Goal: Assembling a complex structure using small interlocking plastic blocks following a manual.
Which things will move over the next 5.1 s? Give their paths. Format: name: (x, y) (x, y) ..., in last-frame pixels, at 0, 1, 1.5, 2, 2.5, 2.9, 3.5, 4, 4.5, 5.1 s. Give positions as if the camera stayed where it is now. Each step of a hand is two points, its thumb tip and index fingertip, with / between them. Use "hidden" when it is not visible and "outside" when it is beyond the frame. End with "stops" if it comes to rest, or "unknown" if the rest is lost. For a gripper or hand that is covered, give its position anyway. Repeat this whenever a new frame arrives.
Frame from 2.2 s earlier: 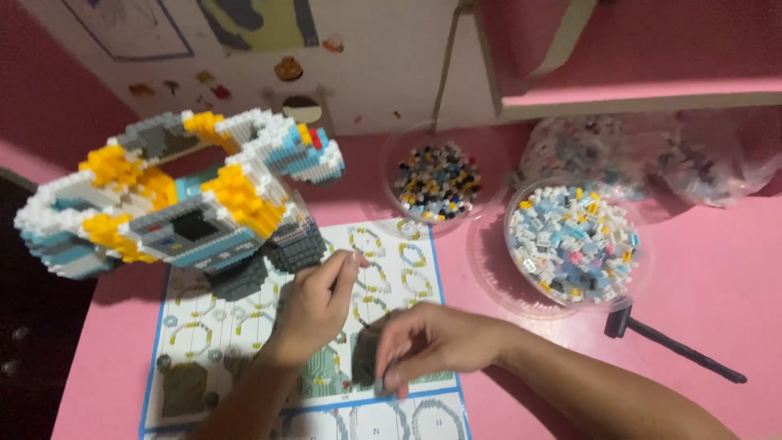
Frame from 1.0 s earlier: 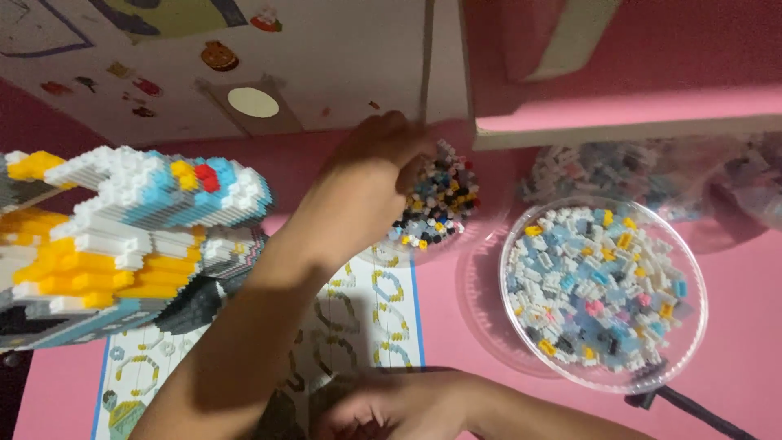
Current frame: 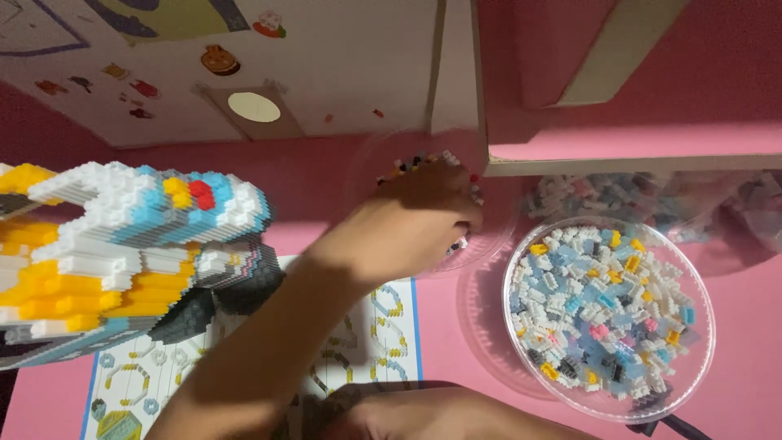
grey block strip: hidden hidden hidden hidden (331, 419) (358, 376) (346, 373) (337, 376) (335, 373) (331, 381)
tiny dark block: hidden hidden hidden (366, 308) (313, 404) (319, 394) (327, 379) stops
left hand: (453, 219)/(460, 236) (434, 218)/(455, 225) (469, 214)/(473, 212) (358, 310)/(372, 299) (308, 396)/(319, 380) (329, 383)/(345, 377) (316, 380)/(331, 371) (319, 380)/(329, 374) stops
right hand: outside outside outside outside (349, 429)/(331, 418) (361, 384)/(360, 363) (358, 385)/(342, 368) (354, 387)/(339, 376) (354, 382)/(336, 373) (350, 387)/(333, 384)

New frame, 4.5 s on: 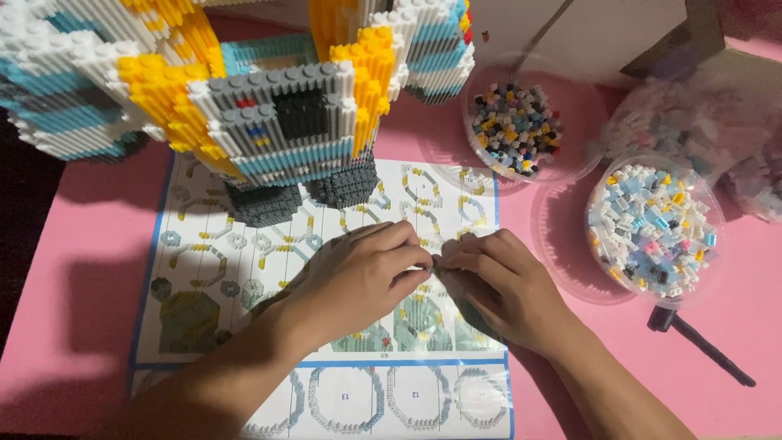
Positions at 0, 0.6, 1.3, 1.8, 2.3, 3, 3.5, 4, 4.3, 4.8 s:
left hand: (424, 269)/(423, 268) (424, 266)/(423, 270) (419, 264)/(411, 282) (420, 264)/(412, 283) (419, 264)/(417, 279) stops
right hand: (451, 272)/(439, 262) (448, 277)/(438, 270) (443, 270)/(428, 267) (445, 274)/(428, 270) (447, 271)/(427, 267) (438, 280)/(434, 269) stops

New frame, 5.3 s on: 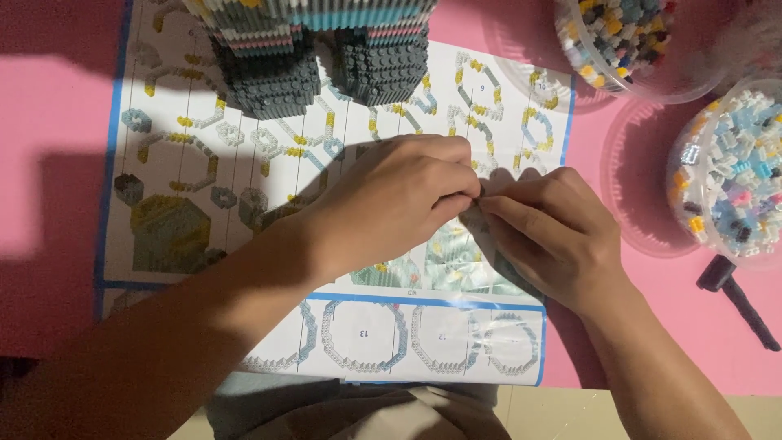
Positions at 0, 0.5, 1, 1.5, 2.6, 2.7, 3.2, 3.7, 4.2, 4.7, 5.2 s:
small black plastic hammer: (743, 303) (743, 303) (743, 303) (743, 303) (644, 313) (597, 289) (583, 269) (545, 257) (532, 246) (526, 234) (738, 340)
grey block strip: (477, 199) (477, 201) (478, 201) (485, 201) (486, 214) (490, 216) (492, 219) (485, 217) (490, 216) (490, 216) (495, 234)
tiny dark block: hidden hidden hidden hidden (505, 220) (510, 222) (511, 226) (508, 227) (505, 229) (505, 229) (512, 244)
left hand: (470, 191)/(462, 209) (473, 195)/(466, 205) (469, 194)/(465, 206) (469, 201)/(480, 192) (469, 216)/(470, 200) (471, 215)/(470, 200) (466, 213)/(468, 205) (464, 211)/(468, 206) (455, 157)/(489, 160) (450, 143)/(486, 147) (474, 224)/(475, 217)
right hand: (483, 212)/(488, 201) (484, 215)/(483, 202) (509, 221)/(499, 211) (522, 226)/(500, 206) (645, 354)/(643, 311) (607, 334)/(604, 302) (587, 312)/(584, 282) (564, 306)/(562, 276) (551, 298)/(549, 266) (557, 285)/(549, 258) (737, 363)/(747, 355)

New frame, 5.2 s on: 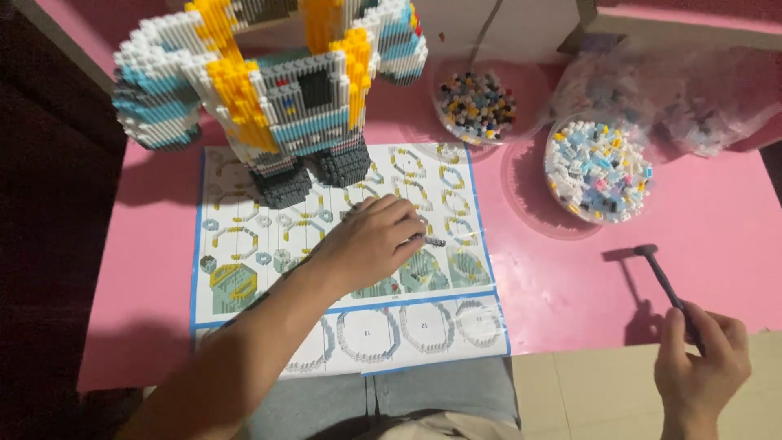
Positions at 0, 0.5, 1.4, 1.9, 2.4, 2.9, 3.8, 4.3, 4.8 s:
small black plastic hammer: (668, 290) (656, 267) stops
grey block strip: (431, 241) (457, 245) (436, 192) (373, 215) hidden hidden (445, 202) stops
left hand: (419, 240)/(420, 237) (451, 252)/(457, 246) (405, 182)/(417, 177) (577, 154)/(572, 154) (623, 139)/(625, 135) (418, 215)/(417, 209) (419, 196)/(422, 201) (418, 195)/(419, 203) (418, 196)/(419, 206)
right hand: (677, 309)/(681, 299) (610, 278)/(600, 263) (430, 204)/(423, 210) (418, 223)/(428, 228) (412, 223)/(421, 227) (439, 256)/(424, 250) (441, 214)/(426, 205) (437, 206)/(422, 199) (434, 210)/(423, 201)

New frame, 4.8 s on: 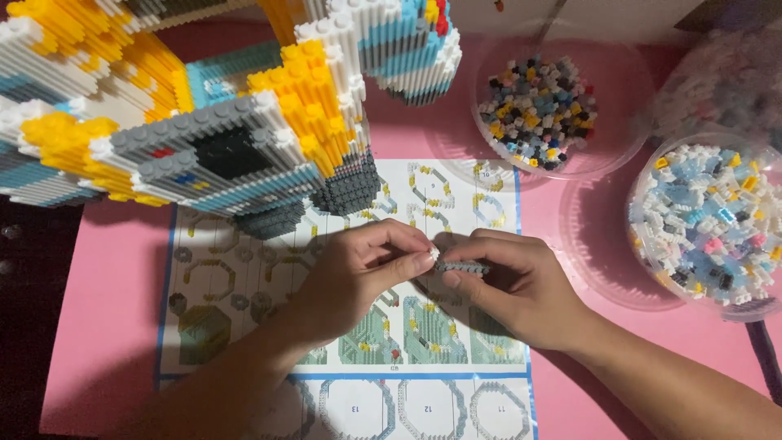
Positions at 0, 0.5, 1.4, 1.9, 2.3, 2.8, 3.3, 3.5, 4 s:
grey block strip: (462, 266) (461, 265) (457, 272) (456, 275) (454, 271) (455, 272) (440, 290) (441, 311) (449, 330)
tiny dark block: hidden hidden hidden hidden hidden hidden (455, 301) (456, 328) (464, 342)
tiny white block: (434, 253) (434, 251) (429, 260) (429, 265) (424, 258) (425, 257) (423, 278) (423, 286) (421, 306)
left hand: (426, 255)/(430, 259) (425, 256)/(432, 258) (435, 278)/(435, 261) (432, 275)/(435, 269) (424, 271)/(428, 263) (424, 271)/(426, 261) (425, 274)/(416, 270) (434, 297)/(454, 276) (439, 322)/(438, 321)
right hand: (446, 275)/(433, 261) (447, 273)/(434, 262) (443, 281)/(439, 267) (444, 283)/(438, 270) (443, 286)/(439, 263) (451, 285)/(442, 257) (670, 236)/(660, 235) (679, 232)/(665, 237) (665, 278)/(656, 257)

